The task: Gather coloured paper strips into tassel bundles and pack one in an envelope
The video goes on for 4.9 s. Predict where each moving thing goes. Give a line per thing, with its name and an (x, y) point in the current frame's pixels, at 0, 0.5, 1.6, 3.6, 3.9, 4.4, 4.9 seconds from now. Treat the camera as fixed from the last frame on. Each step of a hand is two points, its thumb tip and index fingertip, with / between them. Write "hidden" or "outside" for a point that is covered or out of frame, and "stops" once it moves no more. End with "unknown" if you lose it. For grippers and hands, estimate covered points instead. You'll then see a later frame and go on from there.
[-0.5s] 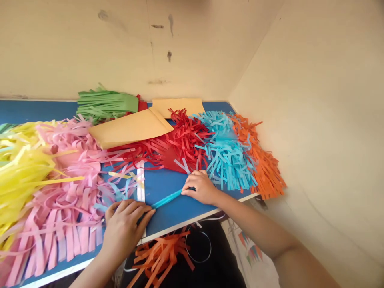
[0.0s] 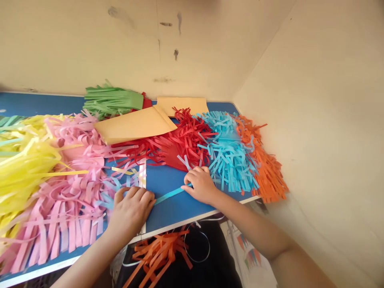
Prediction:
light blue fringed paper tassel: (169, 195) (168, 196) (170, 197) (133, 247) (136, 247) (143, 244) (149, 243)
left hand: (153, 198)/(151, 202) (161, 199)/(163, 199) (154, 201)/(153, 205) (115, 228)/(124, 223) (121, 223)/(130, 227) (141, 218)/(148, 216) (146, 220)/(153, 213)
right hand: (181, 187)/(186, 185) (172, 192)/(175, 192) (184, 191)/(187, 192) (154, 166)/(151, 168) (156, 160)/(156, 163) (159, 165)/(157, 166) (169, 168)/(167, 170)

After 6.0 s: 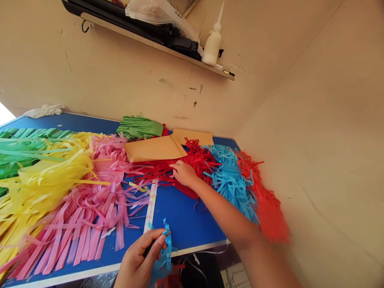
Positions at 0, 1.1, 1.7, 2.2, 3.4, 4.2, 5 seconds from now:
light blue fringed paper tassel: (162, 256) (166, 257) (172, 256) (163, 253) (177, 252) (187, 243) (187, 268)
thin white ribbon: (219, 251) (219, 251) (219, 251) (219, 251) (219, 251) (219, 251) (221, 214)
left hand: (165, 238)/(167, 233) (172, 239)/(173, 237) (179, 240)/(179, 240) (166, 237)/(169, 229) (189, 249)/(185, 245) (188, 252)/(193, 251) (192, 254)/(183, 250)
right hand: (175, 170)/(170, 168) (183, 175)/(180, 174) (179, 193)/(176, 193) (173, 214)/(173, 213) (194, 243)/(192, 243) (194, 248)/(192, 248) (224, 213)/(223, 216)

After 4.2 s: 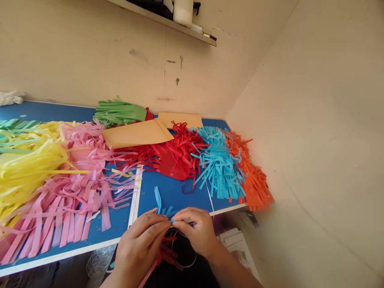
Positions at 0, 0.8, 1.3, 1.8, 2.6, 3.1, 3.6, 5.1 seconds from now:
light blue fringed paper tassel: (165, 219) (171, 239) (172, 249) (176, 263) (163, 265) (167, 266) (187, 257) (172, 236)
thin white ribbon: (211, 202) (207, 191) (199, 210) (200, 217) (175, 231) (168, 228) (228, 219) (211, 214)
left hand: (164, 227)/(170, 225) (172, 228)/(167, 226) (176, 224)/(172, 234) (186, 237)/(183, 249) (168, 231)/(167, 227) (174, 236)/(163, 245) (182, 253)/(186, 244) (175, 175)/(178, 169)
right hand: (171, 223)/(170, 223) (210, 190)/(208, 193) (196, 211)/(193, 212) (216, 192)/(212, 197) (176, 233)/(172, 246) (172, 235)/(169, 237) (252, 163)/(252, 164) (182, 178)/(181, 173)

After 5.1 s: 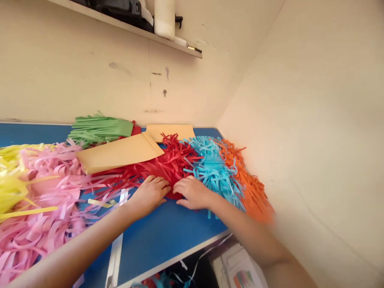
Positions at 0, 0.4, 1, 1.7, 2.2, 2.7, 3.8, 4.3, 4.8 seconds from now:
red fringed paper tassel: (167, 174) (171, 179) (170, 172) (160, 149) (127, 202) (148, 226) (154, 226) (155, 222) (163, 219)
left hand: (167, 197)/(171, 190) (170, 187)/(168, 191) (165, 179)/(166, 181) (145, 138)/(149, 135) (114, 224)/(128, 207) (133, 250)/(142, 228) (143, 239)/(143, 239) (143, 218)/(135, 226) (141, 228)/(149, 226)
right hand: (176, 200)/(175, 193) (176, 188)/(177, 189) (170, 192)/(168, 192) (154, 184)/(164, 169) (180, 203)/(177, 198) (149, 219)/(131, 213) (169, 219)/(170, 225) (167, 211)/(172, 213) (180, 200)/(182, 193)

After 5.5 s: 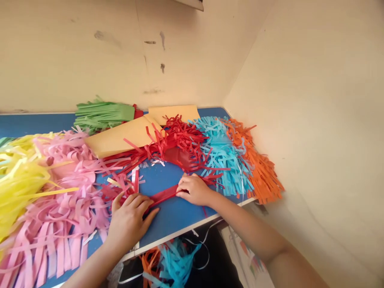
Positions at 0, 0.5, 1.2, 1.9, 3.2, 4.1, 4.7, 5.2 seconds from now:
red fringed paper tassel: (164, 196) (164, 195) (162, 196) (166, 196) (163, 198) (167, 197) (162, 202) (158, 258)
left hand: (156, 205)/(154, 203) (155, 195)/(147, 205) (155, 199)/(159, 199) (152, 199)/(149, 206) (157, 202)/(160, 200) (152, 200)/(158, 198) (156, 202)/(161, 204) (145, 249)/(156, 243)
right hand: (176, 194)/(177, 195) (173, 186)/(179, 188) (167, 196)/(170, 193) (179, 188)/(184, 188) (166, 197)/(168, 198) (180, 188)/(182, 188) (165, 201)/(168, 203) (157, 255)/(162, 240)

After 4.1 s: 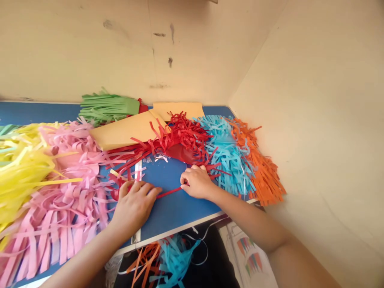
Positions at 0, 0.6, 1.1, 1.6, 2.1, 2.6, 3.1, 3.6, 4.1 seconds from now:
red fringed paper tassel: (169, 193) (165, 197) (161, 253) (171, 255) (160, 256) (158, 241) (160, 255) (165, 253) (167, 235)
left hand: (155, 196)/(160, 193) (159, 197)/(164, 200) (149, 243)/(160, 237) (157, 238)/(161, 232) (155, 245)/(157, 238) (154, 224)/(158, 228) (162, 227)/(165, 224) (169, 229)/(173, 227) (173, 236)/(178, 234)
right hand: (183, 185)/(184, 186) (168, 197)/(170, 199) (161, 250)/(165, 236) (162, 236)/(169, 234) (154, 233)/(159, 233) (169, 158)/(168, 159) (172, 224)/(168, 225) (181, 225)/(176, 227) (181, 229)/(175, 231)

